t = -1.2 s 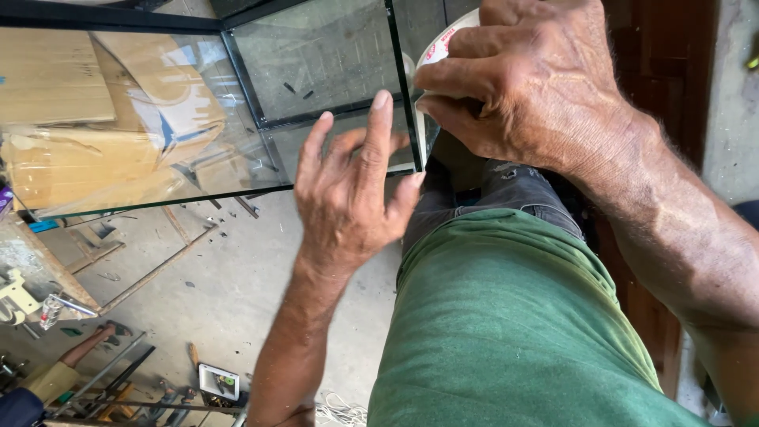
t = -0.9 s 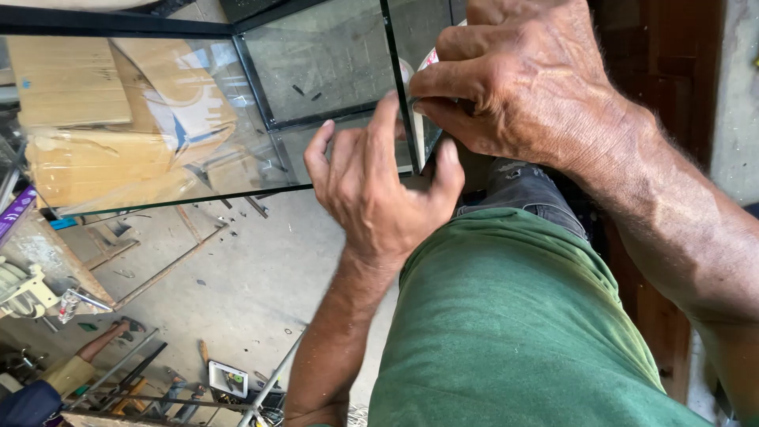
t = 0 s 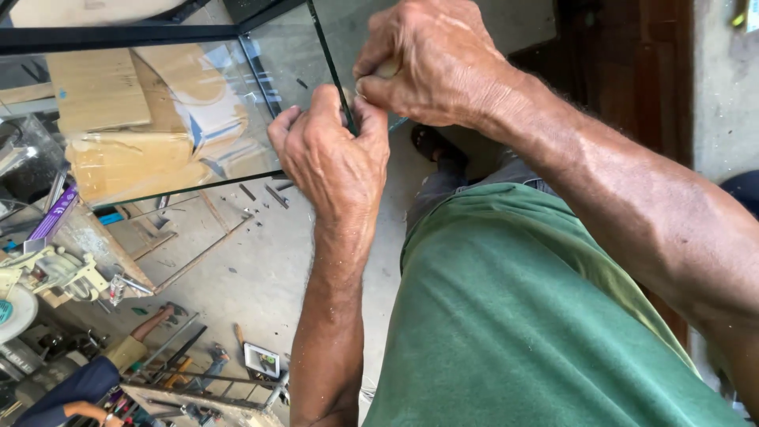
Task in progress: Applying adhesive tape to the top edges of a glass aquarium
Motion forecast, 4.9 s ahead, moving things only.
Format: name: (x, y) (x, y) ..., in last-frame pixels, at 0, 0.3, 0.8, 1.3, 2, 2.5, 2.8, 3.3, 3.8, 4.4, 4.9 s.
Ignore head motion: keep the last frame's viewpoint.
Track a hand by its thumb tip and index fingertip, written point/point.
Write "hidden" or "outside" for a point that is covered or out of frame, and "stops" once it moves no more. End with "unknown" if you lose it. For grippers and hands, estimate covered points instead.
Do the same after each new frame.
roll of masking tape: (389, 74) (398, 97) hidden hidden (474, 147) (507, 351) (727, 104) outside outside stops
strip of masking tape: hidden hidden (365, 92) (424, 163) (402, 215) (447, 304) (482, 372) (468, 207) (413, 207) (381, 207) (361, 157)
left hand: (356, 104)/(348, 124) (357, 109)/(349, 122) (361, 105)/(351, 122) (452, 169)/(410, 123) (422, 225)/(371, 163) (409, 376)/(414, 397) (473, 358)/(484, 356) (452, 236)/(481, 205) (408, 214)/(419, 197) (367, 221)/(371, 210) (325, 186)/(328, 185)
right hand: (378, 88)/(374, 92) (378, 90)/(373, 90) (390, 89)/(378, 82) (434, 158)/(438, 130) (459, 180)/(439, 168) (437, 405)/(437, 356) (555, 133)/(545, 131) outside (420, 202)/(419, 191) (388, 193)/(394, 196) (392, 123)/(404, 131)

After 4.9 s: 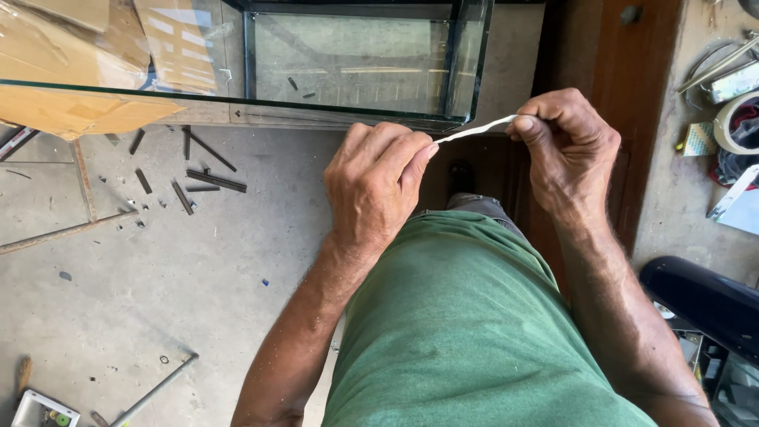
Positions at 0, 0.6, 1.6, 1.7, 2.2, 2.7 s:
strip of masking tape: (474, 129) (473, 111) (456, 105) (457, 103) (454, 97) (456, 105)
left hand: (432, 144)/(429, 146) (435, 113)/(395, 138) (436, 102)/(399, 100) stops
right hand: (514, 109)/(516, 122) (496, 75)/(495, 89) (487, 60)/(489, 80) (488, 58)/(491, 69) (524, 78)/(512, 61) (476, 154)/(506, 76)

